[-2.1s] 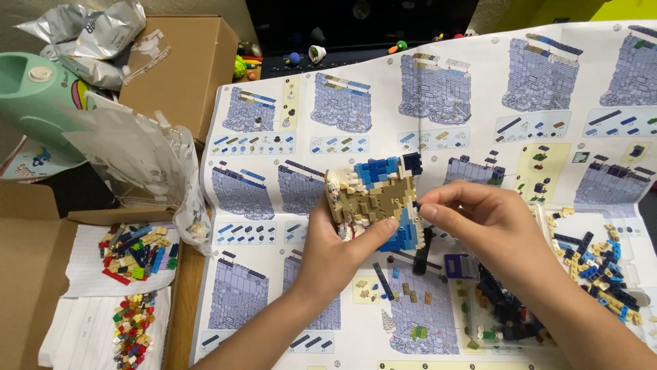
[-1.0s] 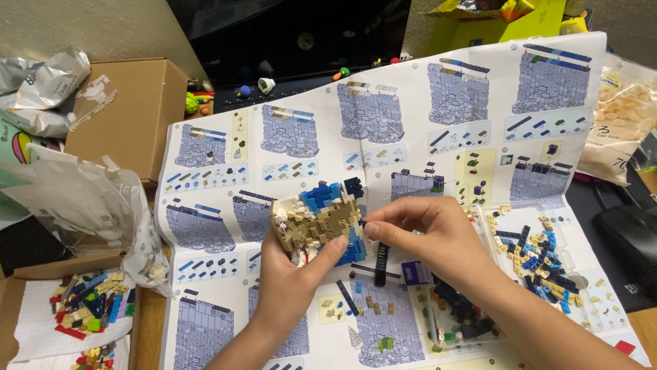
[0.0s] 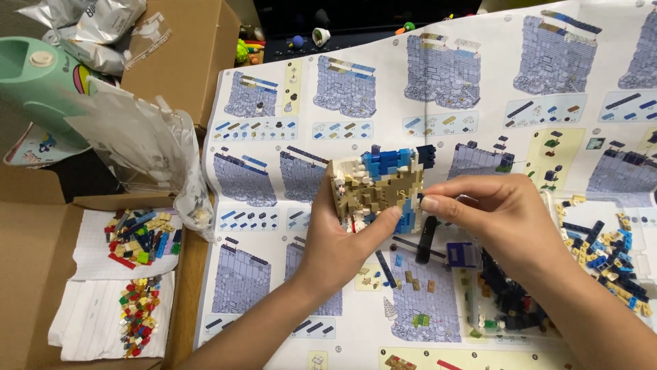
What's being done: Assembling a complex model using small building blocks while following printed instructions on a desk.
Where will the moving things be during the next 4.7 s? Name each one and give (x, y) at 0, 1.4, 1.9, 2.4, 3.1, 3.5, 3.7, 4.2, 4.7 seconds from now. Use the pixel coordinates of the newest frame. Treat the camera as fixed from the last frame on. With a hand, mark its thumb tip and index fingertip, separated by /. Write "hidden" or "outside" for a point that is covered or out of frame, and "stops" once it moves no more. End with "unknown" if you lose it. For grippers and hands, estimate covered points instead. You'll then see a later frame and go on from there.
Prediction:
tan, blue and white block model: (378, 191) (351, 171) (351, 172) (373, 186) (379, 192) (378, 192) (378, 192) (377, 188) (381, 181)
tiny navy brick: (421, 196) (395, 168) (394, 168) (413, 191) hidden hidden hidden hidden hidden
tiny blue brick: (398, 283) hidden (377, 280) (441, 187) (422, 191) (420, 192) (421, 194) (424, 190) (431, 183)
left hand: (396, 211)/(373, 170) (372, 185)/(348, 156) (371, 185)/(347, 156) (390, 205)/(377, 177) (396, 208)/(379, 178) (396, 208)/(378, 176) (396, 210)/(379, 176) (401, 207)/(380, 174) (407, 199)/(385, 166)
right hand: (425, 202)/(421, 195) (378, 273)/(384, 269) (379, 278)/(385, 274) (448, 183)/(444, 189) (433, 183)/(425, 202) (427, 191)/(420, 199) (426, 193)/(420, 201) (432, 197)/(421, 190) (435, 187)/(422, 188)

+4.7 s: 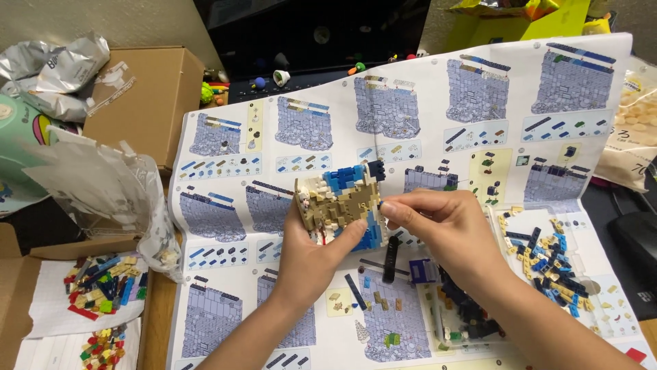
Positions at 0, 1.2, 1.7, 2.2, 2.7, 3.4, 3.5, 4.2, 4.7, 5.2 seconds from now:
tan, blue and white block model: (339, 207) (342, 237) (339, 220) (314, 199) (320, 205) (317, 208) (316, 206) (315, 202) (318, 204) (320, 204)
tiny blue brick: (381, 206) (383, 256) (378, 230) (349, 202) (355, 206) hidden hidden hidden (354, 204) (361, 202)
small tan brick: (377, 297) (377, 297) (377, 297) hidden hidden (396, 230) (397, 226) (377, 268) hidden hidden
left hand: (362, 222)/(342, 192) (365, 261)/(358, 218) (361, 238)/(346, 204) (335, 208)/(314, 183) (341, 214)/(323, 190) stops
right hand: (385, 209)/(376, 210) (384, 261)/(381, 258) (378, 236)/(373, 235) (387, 299)/(386, 287) (374, 301)/(383, 298) (404, 241)/(398, 232) (404, 236)/(396, 220) (380, 279)/(376, 274) (410, 316)/(415, 302) (397, 314)/(402, 303)

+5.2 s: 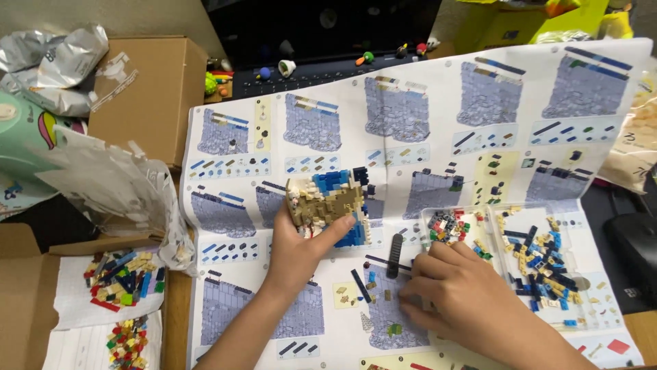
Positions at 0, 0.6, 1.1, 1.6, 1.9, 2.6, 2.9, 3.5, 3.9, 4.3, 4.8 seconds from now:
tan, blue and white block model: (330, 208) (340, 201) (350, 209) (348, 210) (351, 210) (349, 212) (345, 212) (346, 214) (349, 210) (344, 210) (319, 197)
tiny blue brick: (370, 206) (378, 203) (382, 207) (388, 211) hidden hidden hidden hidden hidden hidden hidden
small orange-brown brick: (401, 299) (397, 206) (393, 203) (392, 202) (392, 203) (389, 202) (385, 206) (386, 208) (387, 207) (376, 206) (350, 187)
left hand: (350, 219)/(332, 193) (362, 213)/(344, 191) (374, 221)/(358, 196) (372, 220)/(358, 196) (375, 222)/(358, 194) (374, 226)/(355, 195) (369, 217)/(352, 201) (370, 218)/(351, 207) (370, 221)/(351, 196) (360, 215)/(342, 192) (333, 199)/(318, 183)
right hand: (400, 308)/(405, 297) (400, 217)/(397, 202) (395, 216)/(391, 201) (396, 212)/(393, 199) (396, 212)/(392, 201) (393, 212)/(388, 205) (389, 214)/(384, 207) (388, 217)/(384, 207) (389, 217)/(385, 205) (376, 237)/(373, 224) (386, 300)/(392, 302)

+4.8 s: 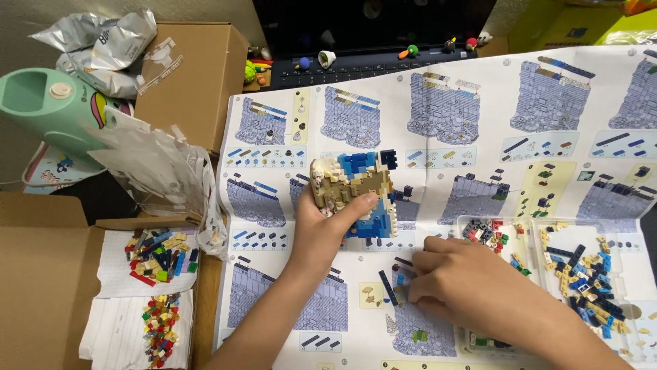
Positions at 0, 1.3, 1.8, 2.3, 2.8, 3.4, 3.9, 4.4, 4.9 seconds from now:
tan, blue and white block model: (355, 193) (391, 216) (389, 216) (387, 215) (388, 214) (391, 219) (391, 219) (388, 215) (385, 215)
left hand: (371, 197)/(355, 178) (416, 226)/(398, 208) (414, 225)/(397, 202) (412, 224)/(394, 201) (413, 225)/(395, 200) (411, 229)/(396, 201) (410, 228)/(392, 198) (413, 226)/(391, 202) (410, 221)/(390, 198)
right hand: (415, 303)/(420, 306) (438, 211)/(434, 207) (435, 214)/(434, 208) (432, 211)/(428, 209) (432, 212)/(431, 204) (433, 216)/(431, 211) (432, 220)/(430, 210) (436, 208)/(424, 198) (430, 211)/(420, 203)

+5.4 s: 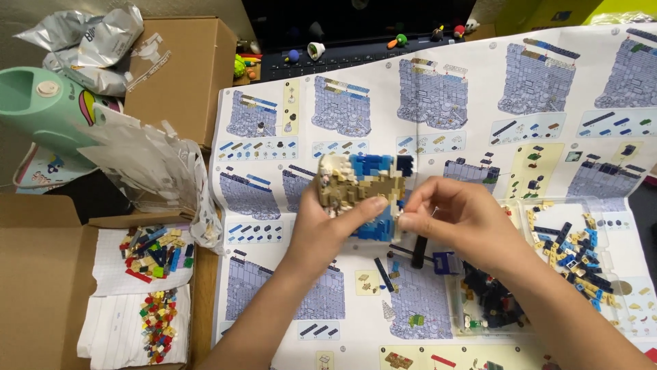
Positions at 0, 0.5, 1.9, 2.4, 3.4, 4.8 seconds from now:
tan, blue and white block model: (363, 194) (330, 177) (361, 192) (360, 193) (360, 191) (357, 188)
long navy plate: (383, 274) (383, 276) (409, 214) (404, 219) (406, 217) (404, 208)
left hand: (390, 208)/(364, 179) (350, 178)/(328, 158) (378, 208)/(357, 174) (375, 210)/(357, 177) (375, 207)/(356, 175) (374, 204)/(348, 172)
right hand: (402, 225)/(405, 214) (398, 297)/(373, 258) (422, 241)/(410, 188) (417, 246)/(407, 199) (418, 243)/(409, 196) (416, 225)/(403, 185)

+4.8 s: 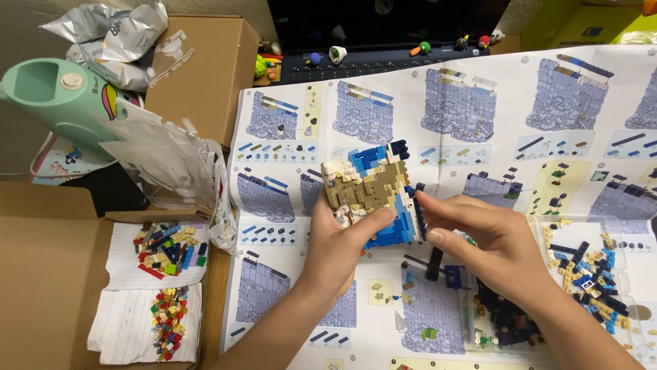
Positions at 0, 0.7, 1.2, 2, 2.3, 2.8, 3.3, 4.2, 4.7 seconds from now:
tan, blue and white block model: (373, 194) (383, 200) (386, 203) (386, 204) (392, 207) (391, 210) (381, 199) stops
long navy plate: (420, 217) (428, 222) (427, 226) (427, 223) (429, 227) (430, 229) (429, 225) (421, 218) (421, 222)
left hand: (390, 211)/(363, 177) (402, 219)/(377, 182) (403, 224)/(376, 183) (403, 222)/(378, 182) (405, 223)/(380, 189) (406, 228)/(381, 188) (401, 219)/(382, 185) (393, 214)/(364, 180) (395, 214)/(371, 181)
right hand: (432, 235)/(419, 194) (433, 233)/(430, 216) (432, 234)/(429, 219) (431, 237)/(427, 209) (434, 228)/(428, 218) (434, 235)/(428, 223) (438, 234)/(431, 216) (422, 239)/(416, 235) (429, 231)/(419, 222)

